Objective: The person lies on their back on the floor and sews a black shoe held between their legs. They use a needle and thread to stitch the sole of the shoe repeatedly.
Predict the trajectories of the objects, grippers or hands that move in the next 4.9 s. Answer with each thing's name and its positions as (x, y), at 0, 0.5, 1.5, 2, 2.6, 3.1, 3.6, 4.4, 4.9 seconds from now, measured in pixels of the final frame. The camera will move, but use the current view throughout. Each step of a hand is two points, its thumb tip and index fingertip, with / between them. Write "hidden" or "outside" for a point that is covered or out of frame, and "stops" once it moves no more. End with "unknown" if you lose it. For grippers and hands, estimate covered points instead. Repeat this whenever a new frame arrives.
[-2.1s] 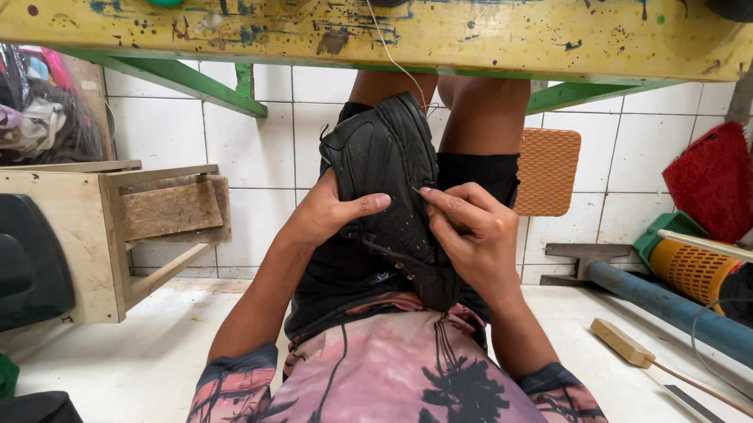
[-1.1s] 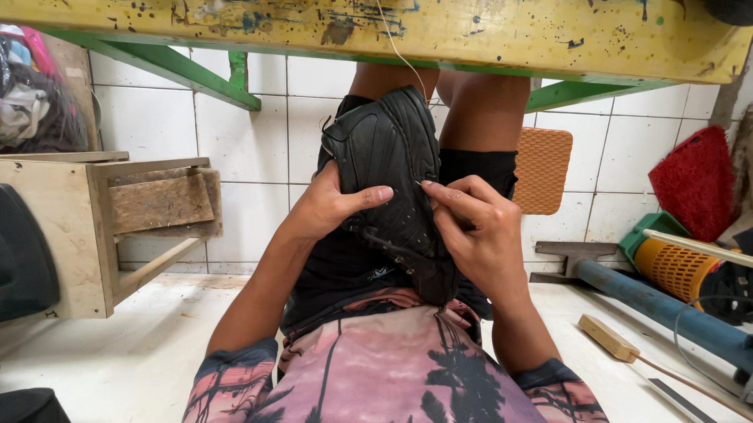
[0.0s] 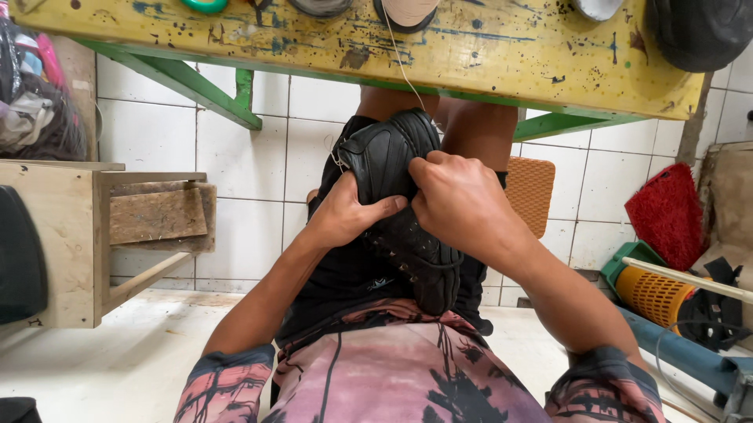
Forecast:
black lace-up shoe: (398, 200) (404, 210) (410, 209) (408, 207) (394, 202) (393, 204) (394, 203) (397, 209) (403, 203)
wooden-handled stitching awl: hidden hidden hidden hidden (461, 240) (447, 234) (460, 206) (456, 231) (470, 221)
white sewing thread: (409, 82) (405, 76) (409, 79) (405, 78) (431, 194) (427, 194) (419, 204) (429, 201) (438, 191)
left hand: (405, 195)/(401, 164) (383, 197)/(399, 193) (376, 179)/(389, 167) (345, 191)/(354, 181) (341, 205)/(348, 193) (340, 219)/(345, 205) (372, 189)/(371, 173) (379, 189)/(373, 190) (392, 185)/(378, 201)
right hand: (425, 190)/(425, 188) (446, 195)/(441, 191) (447, 203)/(445, 195) (440, 200)/(455, 197) (457, 198)/(453, 210) (447, 197)/(438, 200) (430, 211)/(428, 194) (447, 200)/(442, 207) (446, 201)/(443, 196)

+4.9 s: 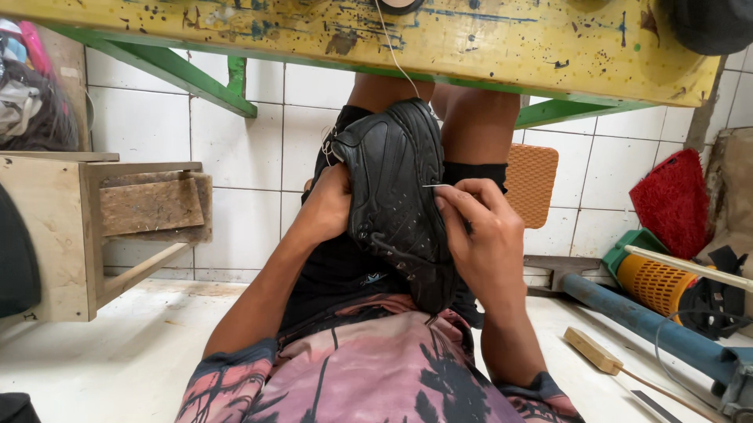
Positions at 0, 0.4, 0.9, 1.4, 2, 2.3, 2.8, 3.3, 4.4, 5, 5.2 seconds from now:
wooden-handled stitching awl: (466, 219) (458, 212) (519, 243) hidden hidden hidden hidden hidden (471, 253) (450, 235) (449, 234)
white sewing thread: (433, 186) (436, 175) (423, 199) (432, 198) (297, 189) (409, 79) (413, 81) (416, 85) (409, 82) stops
left hand: (385, 179)/(371, 195) (390, 182)/(368, 208) (362, 190)/(355, 215) (372, 192)/(352, 215) (248, 174)/(264, 197) (367, 187)/(367, 199) (363, 200)/(366, 199) (352, 201)/(355, 195) (381, 216)/(378, 169) stops
right hand: (441, 197)/(438, 191) (438, 178)/(432, 174) (503, 254)/(521, 262) (533, 232)/(537, 206) (408, 229)/(455, 244) (399, 238)/(406, 216) (390, 222)/(420, 216) (392, 218)/(417, 212) (453, 231)/(442, 213) (433, 218)/(419, 204) (431, 216)/(417, 204)

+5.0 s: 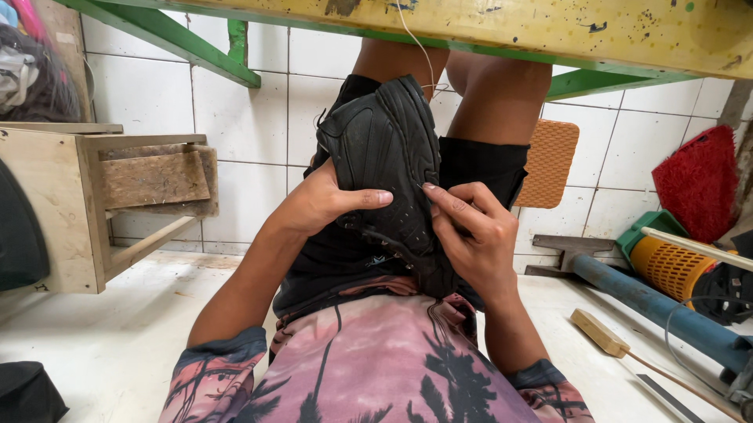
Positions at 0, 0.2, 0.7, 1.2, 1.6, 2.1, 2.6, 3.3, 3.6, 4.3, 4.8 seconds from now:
black lace-up shoe: (389, 176) (389, 177) (388, 176) (391, 176) (387, 178) (391, 190) (395, 183) (398, 183) (405, 181) (403, 177) (408, 175)
wooden-handled stitching awl: (459, 221) (458, 220) (452, 217) (451, 207) hidden hidden hidden hidden hidden (458, 204) (478, 210)
white sewing thread: (422, 49) (422, 49) (422, 49) (422, 49) (422, 49) (408, 38) (411, 28) (414, 30) (416, 28) (439, 170) (447, 167)
left hand: (385, 199)/(384, 145) (383, 200)/(384, 146) (387, 198)/(387, 145) (392, 194)/(393, 148) (390, 193)/(394, 148) (385, 190)/(371, 205) (357, 161)/(368, 136) (356, 156)/(373, 138) (339, 176)/(353, 163) (339, 190)/(355, 181) (336, 184)/(351, 178)
right hand: (441, 202)/(426, 187) (439, 200)/(424, 187) (439, 201)/(421, 185) (441, 192)/(427, 187) (422, 180)/(425, 183) (432, 182)/(436, 190) (445, 182)/(444, 184) (445, 187)/(437, 169) (441, 180)/(449, 183) (451, 173)/(440, 182) (451, 180)/(447, 175)

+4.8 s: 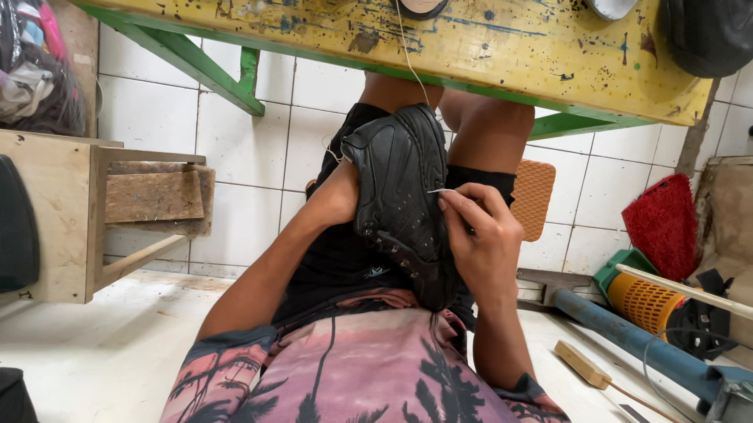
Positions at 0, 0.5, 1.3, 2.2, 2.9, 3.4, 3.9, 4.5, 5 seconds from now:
black lace-up shoe: (402, 200) (397, 201) (399, 208) (392, 201) (389, 201) (395, 201) (392, 204) stops
wooden-handled stitching awl: (468, 223) hidden hidden hidden hidden (478, 226) (479, 230) (452, 234) (455, 234)
white sewing thread: (439, 190) (432, 188) (435, 203) (413, 78) stops
left hand: (335, 206)/(349, 201) (376, 178)/(389, 177) (343, 174)/(356, 174) (373, 188)/(385, 189) (359, 198)/(363, 197) (337, 193)/(350, 204) (372, 226)/(390, 205) (380, 228)/(380, 186) (382, 228)/(382, 186)
right hand: (444, 198)/(441, 192) (438, 187)/(434, 183) (558, 232)/(566, 205) (402, 234)/(413, 194) (401, 230)/(433, 226) (442, 220)/(462, 191) (492, 219)/(483, 181) (434, 221)/(420, 209) (436, 223)/(422, 213)

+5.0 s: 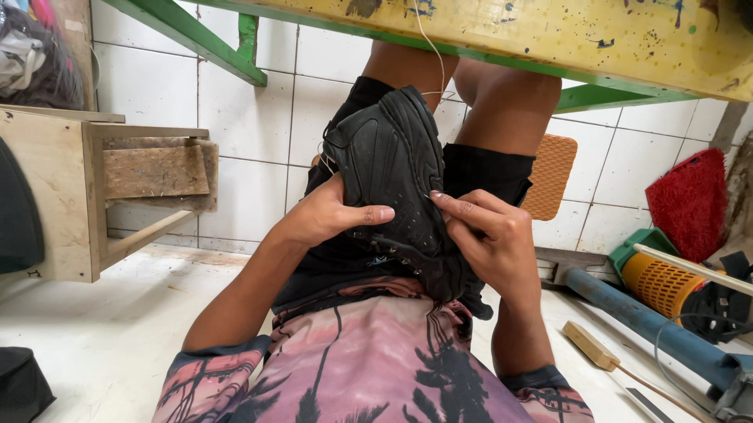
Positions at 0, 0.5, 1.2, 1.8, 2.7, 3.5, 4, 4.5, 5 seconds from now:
wooden-handled stitching awl: (468, 224) (469, 220) (457, 208) (447, 199) hidden hidden hidden (478, 237) (515, 221)
white sewing thread: (434, 49) (434, 49) (434, 49) (313, 197) (431, 40) (429, 37) (430, 35) (455, 191) (464, 192)
left hand: (388, 215)/(390, 167) (389, 212)/(395, 170) (394, 208)/(399, 165) (330, 202)/(338, 189) (351, 176)/(353, 177) (380, 168)/(384, 160) (339, 170)/(340, 168) (337, 176)/(336, 179) (335, 190)/(331, 196)
right hand: (447, 212)/(432, 201) (450, 209)/(433, 200) (425, 190)/(434, 198) (435, 191)/(444, 197) (451, 194)/(437, 188) (458, 192)/(448, 179) (451, 191)/(462, 192) (482, 199)/(468, 207) (491, 191)/(489, 212)

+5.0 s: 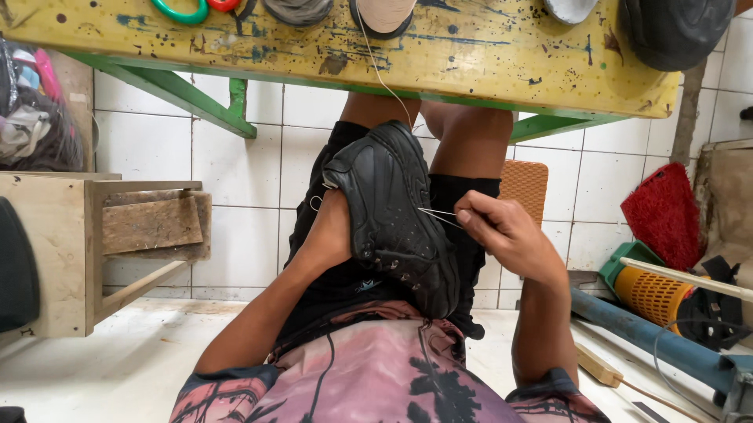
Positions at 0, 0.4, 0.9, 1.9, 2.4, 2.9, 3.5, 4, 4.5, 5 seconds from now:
black lace-up shoe: (392, 214) (392, 210) (383, 214) (380, 213) (372, 213) (382, 212) (380, 212) (378, 212) (376, 213) (384, 215)
wooden-handled stitching awl: (482, 236) (503, 225) (451, 215) (456, 242) hidden hidden hidden hidden hidden (487, 235)
white sewing thread: (439, 215) (447, 218) (417, 202) (420, 215) (396, 94) stops
left hand: (324, 225)/(321, 231) (320, 227)/(315, 235) (315, 236)/(308, 249) (331, 209)/(318, 233) (290, 187)/(296, 197) (365, 213)/(370, 207) (362, 213)/(370, 207) (355, 207)/(368, 206) (353, 197)/(374, 201) (318, 194)/(353, 208)
right hand: (460, 212)/(460, 230) (477, 232)/(466, 191) (428, 201)/(421, 185) (426, 251)/(439, 191) (406, 246)/(444, 258) (423, 220)/(422, 224) (402, 244)/(435, 240) (402, 250)/(450, 262) (397, 246)/(446, 257) (507, 200)/(528, 202)

